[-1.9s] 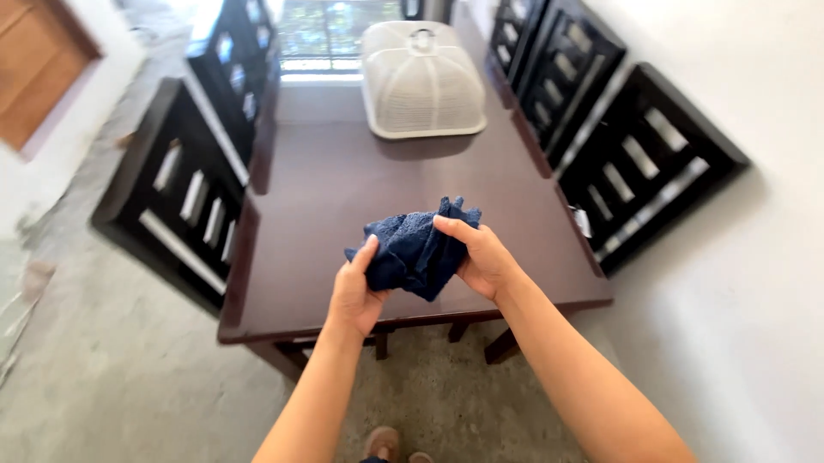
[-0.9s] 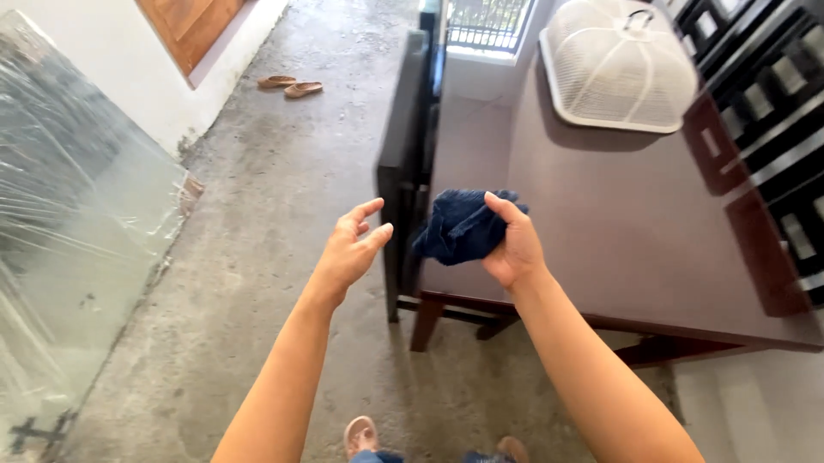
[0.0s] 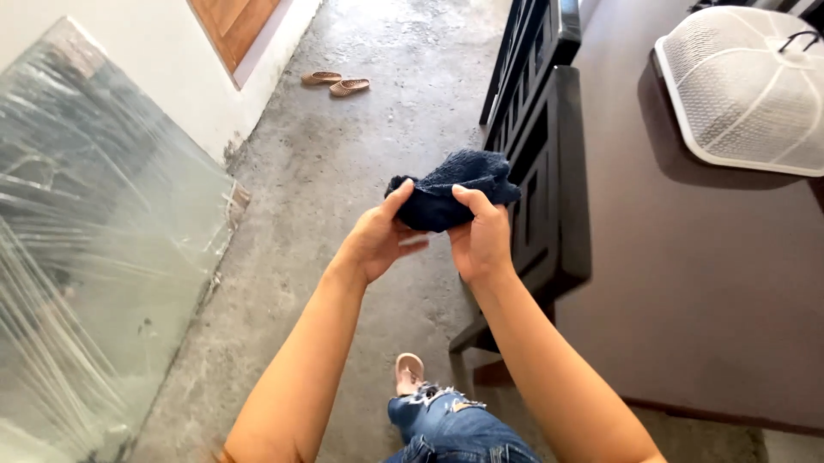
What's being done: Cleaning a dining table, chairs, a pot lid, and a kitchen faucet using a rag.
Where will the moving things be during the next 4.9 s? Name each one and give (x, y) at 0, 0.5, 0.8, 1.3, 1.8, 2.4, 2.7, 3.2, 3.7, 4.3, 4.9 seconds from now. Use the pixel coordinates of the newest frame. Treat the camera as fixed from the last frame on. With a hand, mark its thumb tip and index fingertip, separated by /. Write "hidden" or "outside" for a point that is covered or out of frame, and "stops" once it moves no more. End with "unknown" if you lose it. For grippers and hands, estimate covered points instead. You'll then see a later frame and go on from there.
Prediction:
dark blue rag: (451, 190) (432, 136) (467, 154) (480, 273) (576, 298) hidden hidden hidden hidden hidden (410, 315)
black slatted wooden chair: (541, 212) (541, 212) (541, 212) (541, 212) (530, 210) (527, 213) (515, 207) (482, 196) (458, 191) (433, 189) (432, 215)
left hand: (406, 186)/(425, 201) (420, 140)/(421, 114) (458, 127)/(465, 137) (512, 178)/(514, 206) (561, 188)/(564, 216) (552, 186)/(562, 206) (535, 176)/(549, 200) (493, 167)/(511, 190) (468, 151)/(488, 179) (432, 144)/(459, 172) (403, 229)/(407, 237)
right hand: (459, 190)/(458, 174) (478, 127)/(459, 125) (485, 149)/(480, 143) (504, 282)/(507, 272) (529, 260)/(585, 282) (538, 263)/(579, 282) (522, 259)/(561, 275) (477, 240)/(516, 251) (446, 233)/(488, 247) (400, 215)/(434, 229) (407, 320)/(439, 313)

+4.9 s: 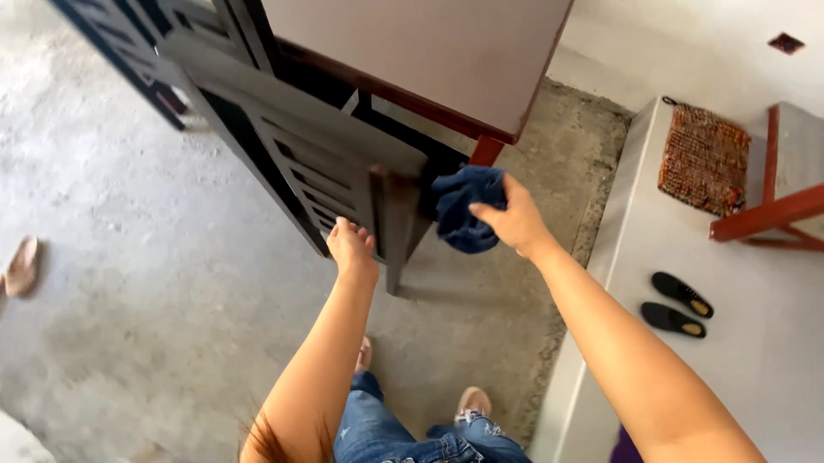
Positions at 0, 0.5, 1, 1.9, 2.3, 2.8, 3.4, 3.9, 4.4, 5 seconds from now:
dark blue rag: (466, 207) (532, 223) (492, 186) (416, 186) (396, 192) (409, 149) (382, 129) (332, 167) (426, 162) (397, 222)
left hand: (342, 217)/(346, 221) (452, 250)/(455, 246) (457, 203)/(452, 198) (424, 214)/(407, 212) (413, 220)/(398, 215) (402, 213)/(386, 207) (387, 214)/(370, 211) (381, 217)/(364, 218) (387, 218)/(374, 218) (407, 205)/(395, 200)
right hand: (472, 210)/(473, 181) (535, 205)/(527, 191) (493, 171)/(488, 161) (425, 180)/(419, 167) (387, 213)/(386, 194) (392, 151)/(401, 137) (377, 133)/(384, 115) (326, 189)/(316, 178) (420, 172)/(425, 154) (404, 243)/(395, 230)

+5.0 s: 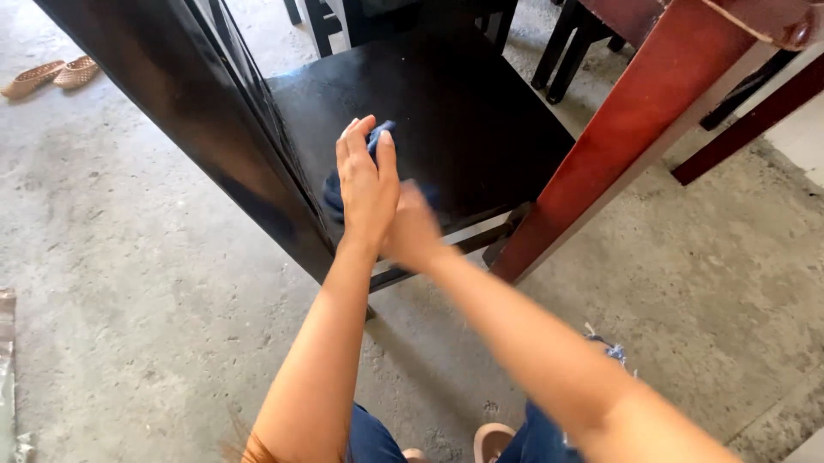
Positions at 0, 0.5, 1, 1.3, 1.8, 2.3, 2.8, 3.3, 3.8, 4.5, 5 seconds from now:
dark blue rag: (373, 180) (421, 145) (449, 118) outside hidden outside (360, 98) (392, 189) (357, 163) (346, 210) (299, 56)
black slatted wooden chair: (296, 141) (296, 141) (296, 141) (296, 141) (296, 141) (296, 141) (296, 141) (296, 141) (296, 141) (296, 141) (302, 70)
left hand: (384, 136)/(370, 118) (376, 133)/(357, 113) outside outside unknown
right hand: (362, 222)/(361, 191) (390, 176)/(398, 158) (442, 55)/(428, 54) outside unknown

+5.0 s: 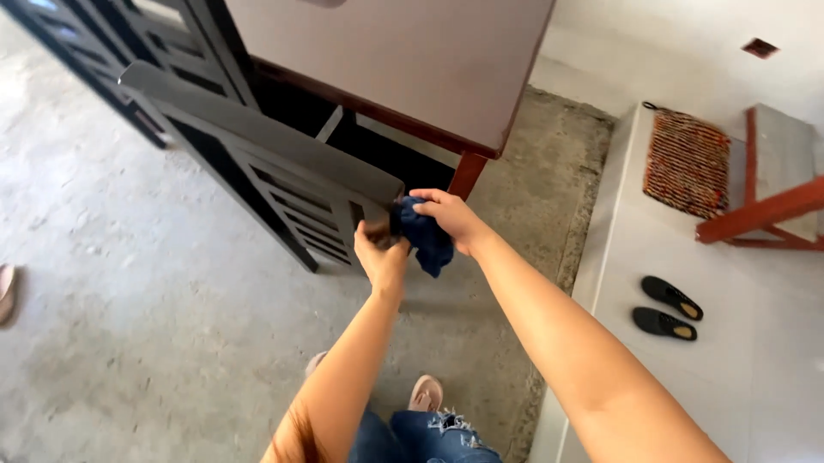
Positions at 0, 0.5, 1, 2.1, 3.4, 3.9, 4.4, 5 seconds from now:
dark blue rag: (425, 234) (412, 231) (411, 221) (345, 193) (397, 73) stops
black slatted wooden chair: (303, 206) (296, 213) (315, 207) (327, 202) (319, 231) (319, 231) (319, 231) (344, 221)
left hand: (403, 238)/(365, 222) (396, 246)/(378, 238) (413, 243)/(388, 252) (412, 231)/(382, 240) (419, 216)/(403, 241) (423, 249)/(384, 287) (419, 235)/(374, 261) (413, 241)/(377, 257)
right hand: (417, 208)/(409, 196) (378, 193)/(365, 191) (356, 190)/(345, 192) (325, 188)/(316, 187) (401, 177)/(397, 176) (413, 214)/(407, 213) (420, 227)/(420, 227) (416, 210)/(411, 214)

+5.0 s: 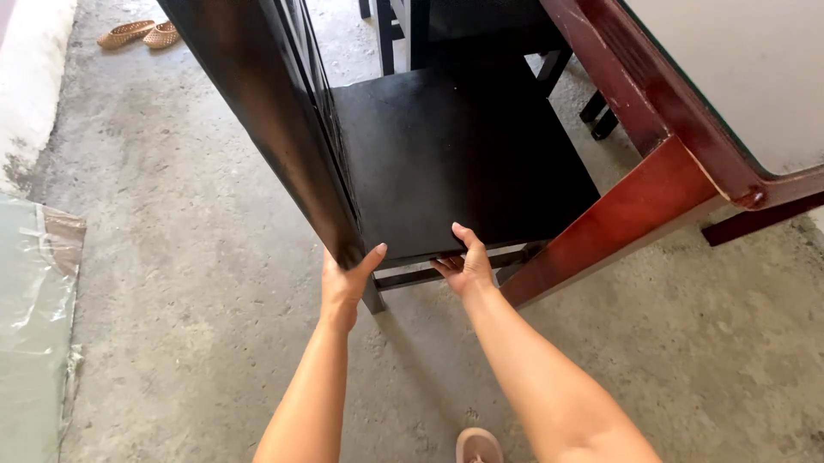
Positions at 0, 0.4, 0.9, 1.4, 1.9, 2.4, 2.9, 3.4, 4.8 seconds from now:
black slatted wooden chair: (348, 148) (352, 142) (332, 142) (278, 53) outside outside outside outside outside
left hand: (384, 246)/(329, 222) (378, 243)/(350, 225) (367, 249)/(331, 233) (268, 163)/(238, 109) unknown
right hand: (456, 226)/(453, 232) (462, 220)/(457, 227) (448, 225)/(446, 232) (362, 96)/(366, 114) unknown

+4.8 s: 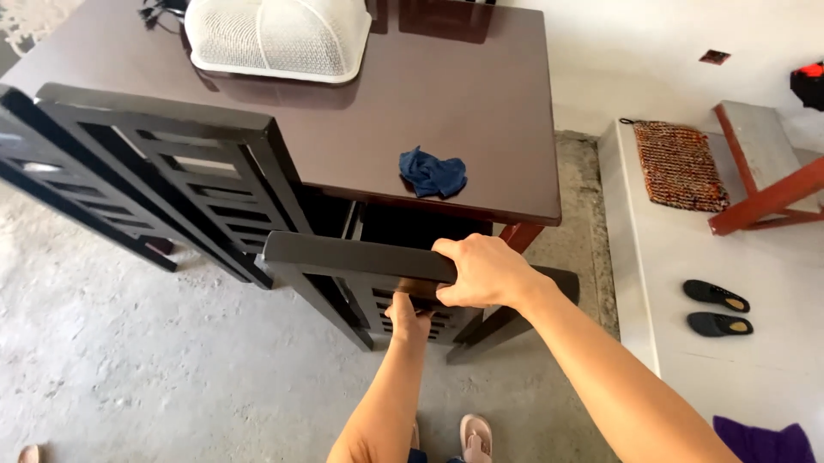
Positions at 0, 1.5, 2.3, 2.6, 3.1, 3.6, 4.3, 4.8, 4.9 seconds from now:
dark blue rag: (433, 174) (433, 174) (433, 174) (433, 174) (433, 174) (426, 197) (504, 162) (542, 200) (554, 200)
black slatted wooden chair: (415, 302) (418, 217) (411, 221) (412, 209) stops
left hand: (407, 282)/(410, 279) (416, 208)/(410, 226) (410, 219)/(395, 236) (455, 216)/(452, 226) (453, 102)/(448, 97) (434, 105)/(414, 81) (440, 122)/(435, 107) (472, 94)/(480, 81) (485, 92)/(492, 81)
right hand: (449, 295)/(448, 266) (443, 187)/(448, 168) (420, 194)/(457, 170) (421, 154)/(438, 155) (465, 124)/(474, 132) (439, 187)/(415, 171) (504, 167)/(501, 150) (552, 178)/(549, 172) (564, 174)/(565, 170)

